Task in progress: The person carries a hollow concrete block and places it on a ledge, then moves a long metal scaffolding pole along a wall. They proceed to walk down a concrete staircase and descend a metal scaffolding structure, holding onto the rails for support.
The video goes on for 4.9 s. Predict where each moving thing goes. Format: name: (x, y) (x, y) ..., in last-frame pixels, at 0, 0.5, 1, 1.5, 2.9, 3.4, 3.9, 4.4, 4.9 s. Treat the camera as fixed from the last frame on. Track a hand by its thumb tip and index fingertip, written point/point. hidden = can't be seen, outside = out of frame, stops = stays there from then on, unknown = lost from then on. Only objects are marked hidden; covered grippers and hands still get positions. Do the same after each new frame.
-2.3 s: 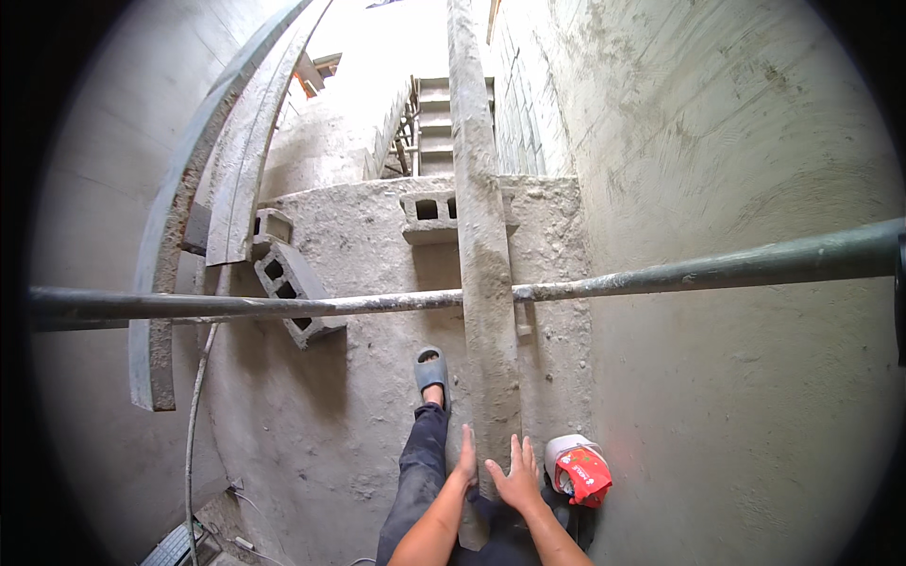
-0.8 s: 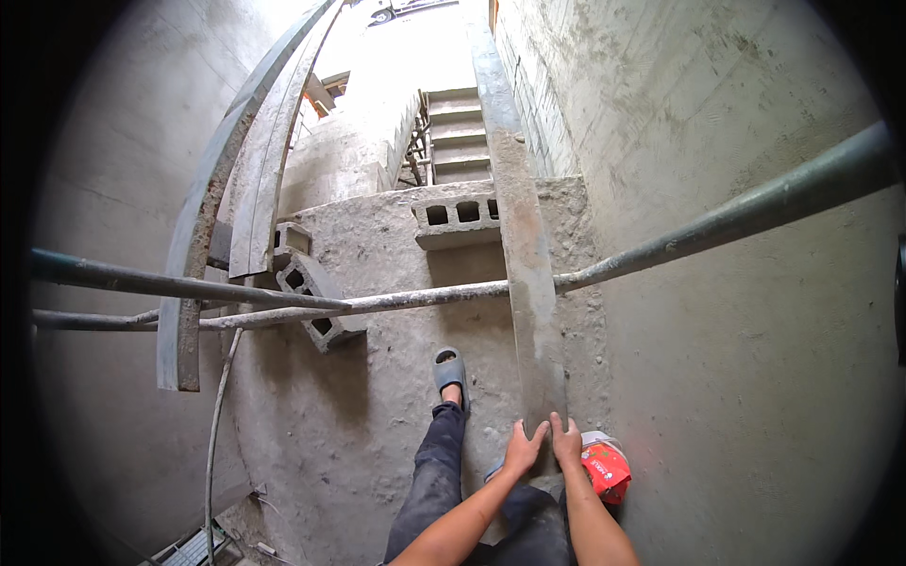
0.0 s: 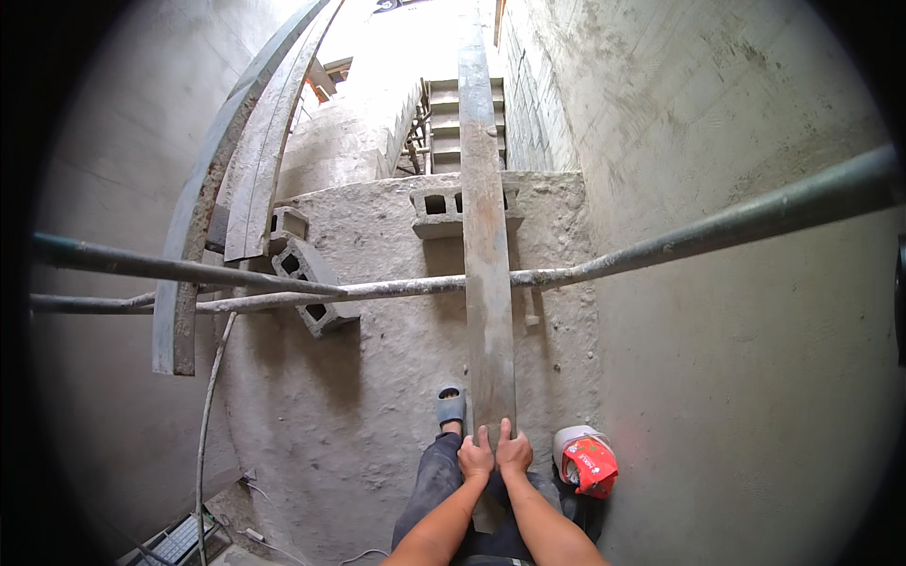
long rectangular steel tube: (483, 198) (480, 195) (476, 185) (489, 220) (486, 261) (485, 261) (486, 260) (487, 248) (482, 176)
left hand: (485, 428)/(474, 437) (481, 428)/(478, 443) (484, 428)/(478, 440) (494, 448)/(489, 456) (492, 500)/(483, 503) (491, 499)/(477, 501) (491, 503)/(483, 509) (491, 501)/(491, 513) (504, 388)/(496, 399)
right hand: (504, 421)/(517, 435) (501, 422)/(509, 435) (503, 420)/(514, 433) (517, 442)/(519, 452) (509, 499)/(515, 501) (507, 497)/(513, 502) (504, 499)/(512, 502) (516, 499)/(519, 507) (528, 376)/(526, 396)

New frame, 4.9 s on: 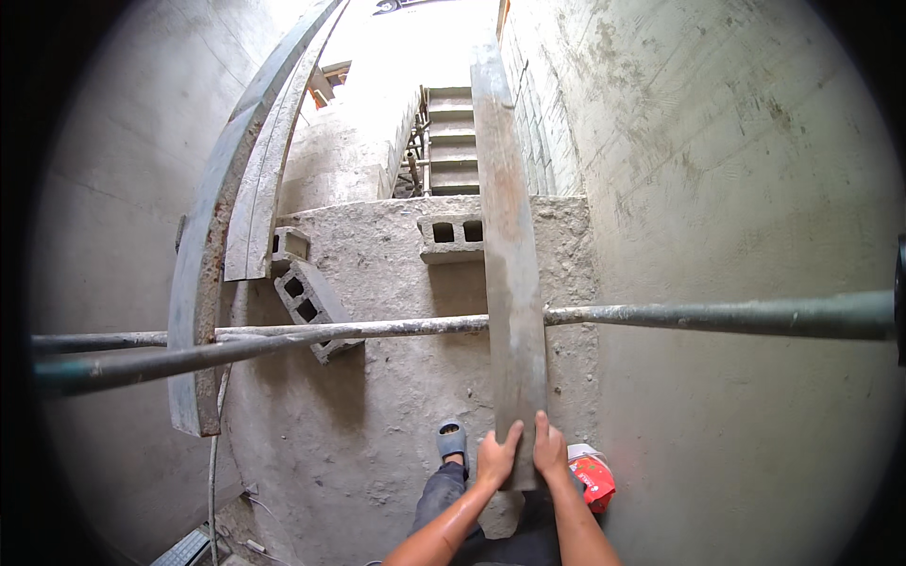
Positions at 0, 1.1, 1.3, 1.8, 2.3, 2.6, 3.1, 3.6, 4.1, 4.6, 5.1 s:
long rectangular steel tube: (507, 226) (502, 204) (490, 199) (490, 199) (500, 177) (510, 199) (512, 315) (511, 348) (517, 384) (472, 83) (472, 83)
left hand: (519, 426)/(509, 432) (497, 272)/(479, 273) (476, 327)/(454, 319) (481, 340)/(450, 329) (477, 338)/(445, 329) (472, 334)/(443, 325) (476, 316)/(451, 286) (512, 473)/(491, 467) (513, 477)/(502, 471) (460, 510)/(450, 503) outside/(370, 563)
right hand: (541, 415)/(536, 429) (514, 253)/(520, 273) (509, 268)/(513, 275) (514, 320)/(525, 317) (506, 250)/(509, 269) (513, 270)/(515, 289) (529, 422)/(528, 426) (522, 470)/(532, 467) (519, 471)/(529, 467) (540, 545)/(551, 536) outside/(530, 564)

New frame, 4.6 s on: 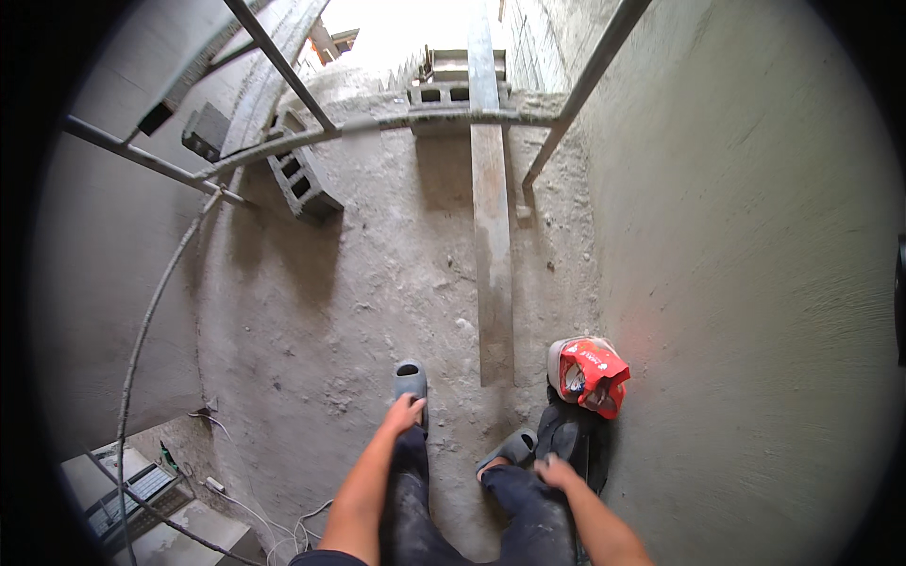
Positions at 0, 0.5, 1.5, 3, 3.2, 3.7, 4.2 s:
long rectangular steel tube: (212, 50) (212, 50) (212, 50) outside outside outside outside
left hand: (430, 399)/(420, 394) (317, 471)/(308, 471) outside (263, 11)/(260, 33) outside/(329, 10) (388, 6)/(374, 31) (350, 17)/(322, 30)
right hand: (535, 464)/(551, 457) (508, 490)/(521, 492) (431, 57)/(429, 67) outside/(290, 7) outside (394, 4)/(398, 33) (358, 37)/(348, 65)

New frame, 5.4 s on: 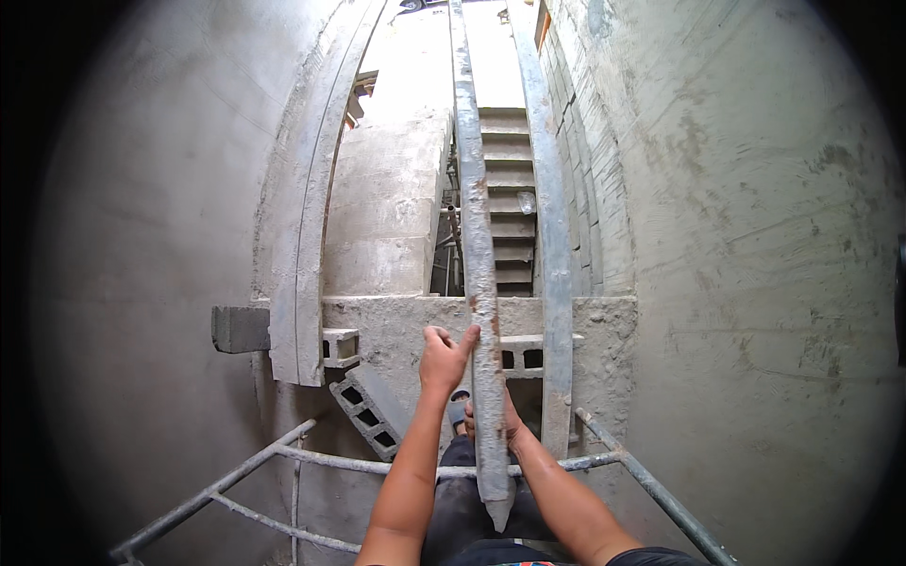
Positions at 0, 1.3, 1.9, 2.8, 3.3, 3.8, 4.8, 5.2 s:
long rectangular steel tube: (473, 191) (524, 192) (548, 205) (529, 280) (513, 334) (526, 382) (529, 390) (503, 427)
left hand: (470, 336)/(440, 336) (525, 342)/(509, 344) (529, 339)/(511, 331) (521, 332)/(514, 336) (509, 336)/(498, 338) (506, 421)/(487, 420) (519, 448)/(511, 442) (486, 479)/(464, 470)
right hand: (492, 384)/(463, 410) (539, 398)/(525, 397) (522, 404)/(501, 422) (539, 379)/(538, 392) (571, 451)/(580, 442) (570, 475)/(573, 469) (520, 450)/(520, 440) (496, 485)/(497, 477)

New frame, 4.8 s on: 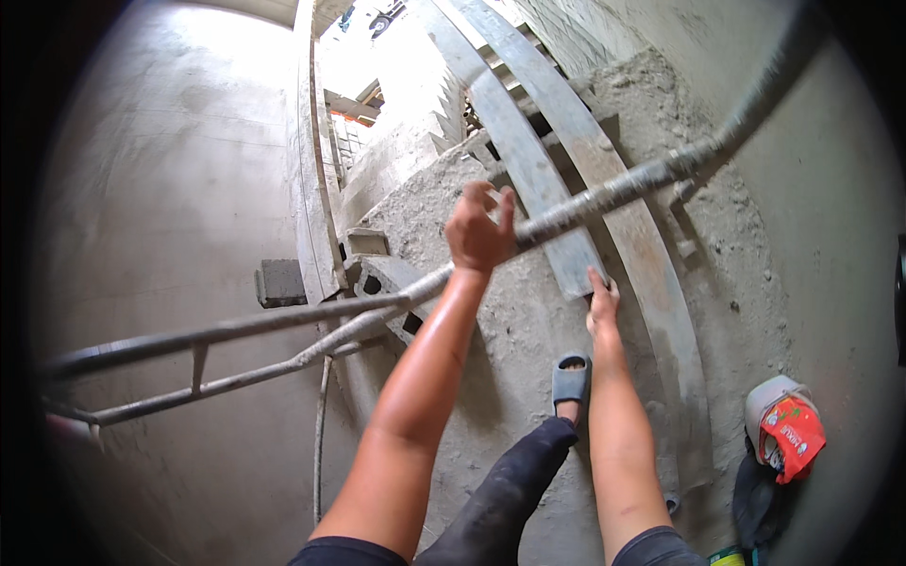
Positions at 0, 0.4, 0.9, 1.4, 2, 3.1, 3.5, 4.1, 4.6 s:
long rectangular steel tube: (507, 127) (478, 179) (585, 381) (550, 300) stops
left hand: (507, 192)/(489, 187) (521, 311)/(488, 311) (614, 444)/(601, 436) (614, 472)/(596, 450) outside (358, 537)/(356, 513) (368, 563)/(369, 557) outside outside
right hand: (590, 269)/(599, 268) (564, 338)/(571, 331) (633, 489)/(638, 475) (656, 535)/(674, 521) outside unknown

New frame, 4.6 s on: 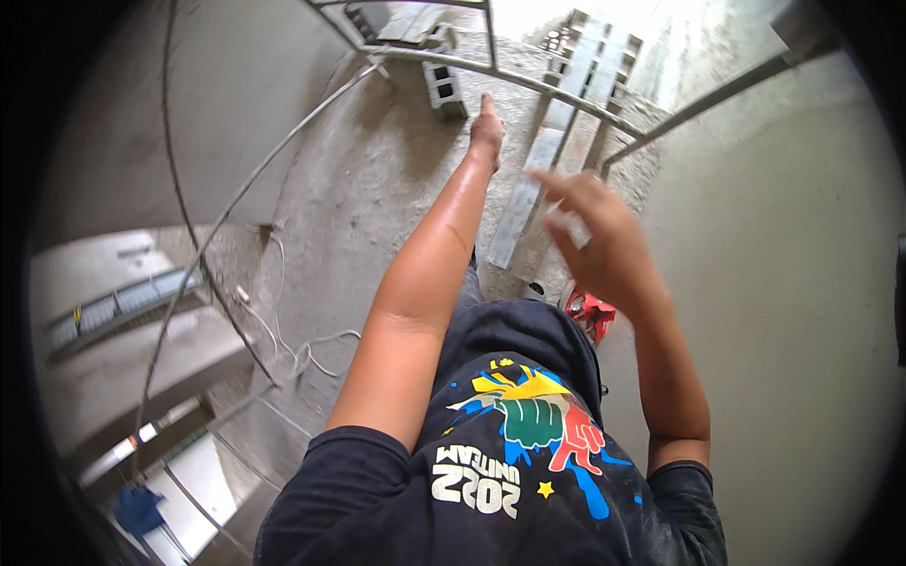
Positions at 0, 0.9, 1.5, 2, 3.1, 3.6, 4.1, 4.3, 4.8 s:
left hand: (482, 97)/(488, 115) (412, 423)/(431, 425) (388, 449)/(392, 443) (368, 479)/(365, 478) outside (414, 555)/(421, 554) outside outside outside
right hand: (535, 240)/(518, 189) (544, 333)/(540, 333) (511, 381)/(506, 372) (517, 239)/(520, 227) (325, 517)/(312, 516) (378, 501)/(373, 500) (347, 494)/(344, 485) (329, 535)/(331, 530) outside

